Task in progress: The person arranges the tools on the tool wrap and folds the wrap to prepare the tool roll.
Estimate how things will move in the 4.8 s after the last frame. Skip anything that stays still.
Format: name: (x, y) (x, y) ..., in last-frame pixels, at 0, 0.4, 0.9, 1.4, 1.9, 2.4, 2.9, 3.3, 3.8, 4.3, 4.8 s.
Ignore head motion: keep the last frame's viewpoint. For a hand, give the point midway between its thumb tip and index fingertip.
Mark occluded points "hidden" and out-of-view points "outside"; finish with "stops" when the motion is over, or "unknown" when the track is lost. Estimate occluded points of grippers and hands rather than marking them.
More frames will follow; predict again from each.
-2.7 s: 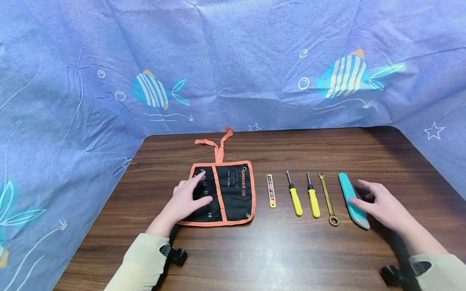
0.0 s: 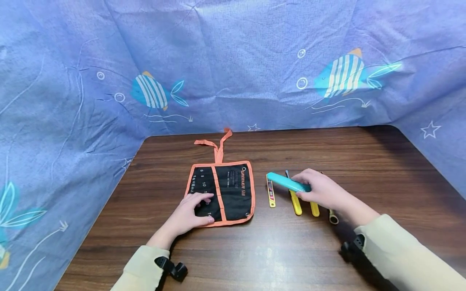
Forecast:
teal utility knife: (293, 185) (271, 194) (254, 208) (243, 213) (236, 214) (237, 214) (237, 214) (234, 215) (230, 215) stops
right hand: (297, 188) (273, 196) (258, 211) (246, 216) (235, 216) (240, 216) (256, 215) (249, 215) (239, 216) (231, 216) (230, 214)

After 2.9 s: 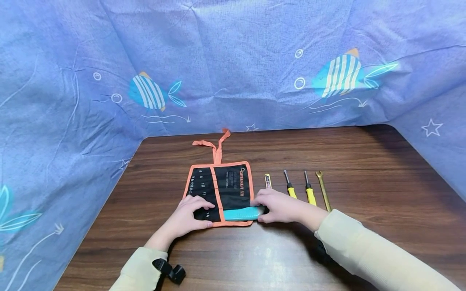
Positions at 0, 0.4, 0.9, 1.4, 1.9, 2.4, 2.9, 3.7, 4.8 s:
right hand: (255, 215) (248, 215) (238, 216) (230, 216) (228, 215) (246, 201) (275, 191) (318, 191) (329, 209)

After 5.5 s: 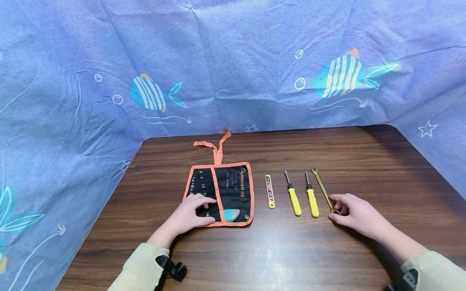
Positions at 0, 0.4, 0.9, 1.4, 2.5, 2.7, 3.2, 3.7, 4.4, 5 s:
gold combination wrench: (325, 193) (325, 193) (324, 193) (326, 192) (332, 186) (326, 185) (295, 185) (272, 189) (250, 200) (240, 200)
right hand: (332, 208) (333, 207) (338, 206) (348, 202) (339, 190) (333, 188) (304, 191) (279, 193) (258, 201) (246, 201)

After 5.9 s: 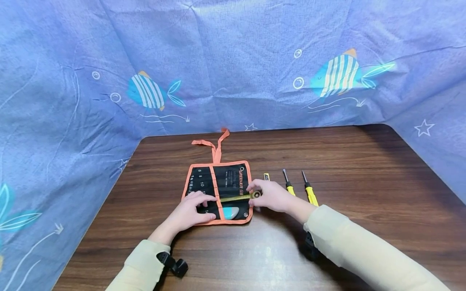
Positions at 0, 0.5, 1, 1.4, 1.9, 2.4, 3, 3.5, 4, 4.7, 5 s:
gold combination wrench: (237, 198) (234, 199) (227, 200) stops
right hand: (248, 198) (252, 199) (243, 201) (239, 201) (232, 203) (229, 202) (239, 201) (263, 190) (284, 189) (307, 189) (312, 194)

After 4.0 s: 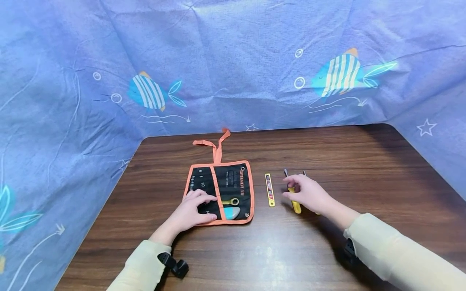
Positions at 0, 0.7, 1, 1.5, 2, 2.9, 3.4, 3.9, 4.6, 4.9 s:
yellow-handled screwdriver with thin shaft: (304, 173) (304, 173) (304, 173) (315, 198) (312, 196) (310, 190) (288, 187) (270, 188) (251, 192) (245, 195)
right hand: (285, 189) (309, 189) (313, 194) (314, 201) (316, 201) (315, 193) (296, 189) (279, 190) (264, 194) (258, 195)

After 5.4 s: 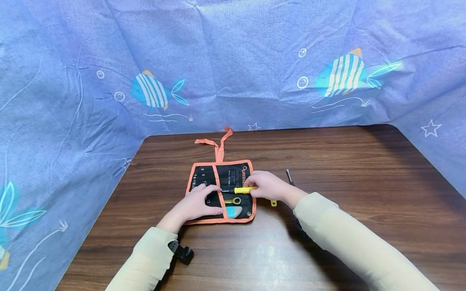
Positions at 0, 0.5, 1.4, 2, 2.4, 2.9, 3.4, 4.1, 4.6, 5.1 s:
yellow-handled screwdriver with thin shaft: (238, 191) (230, 191) (226, 190) stops
right hand: (248, 192) (239, 191) (240, 191) (237, 191) (236, 191) (232, 192) (227, 192) (225, 192) (239, 181) (255, 180)

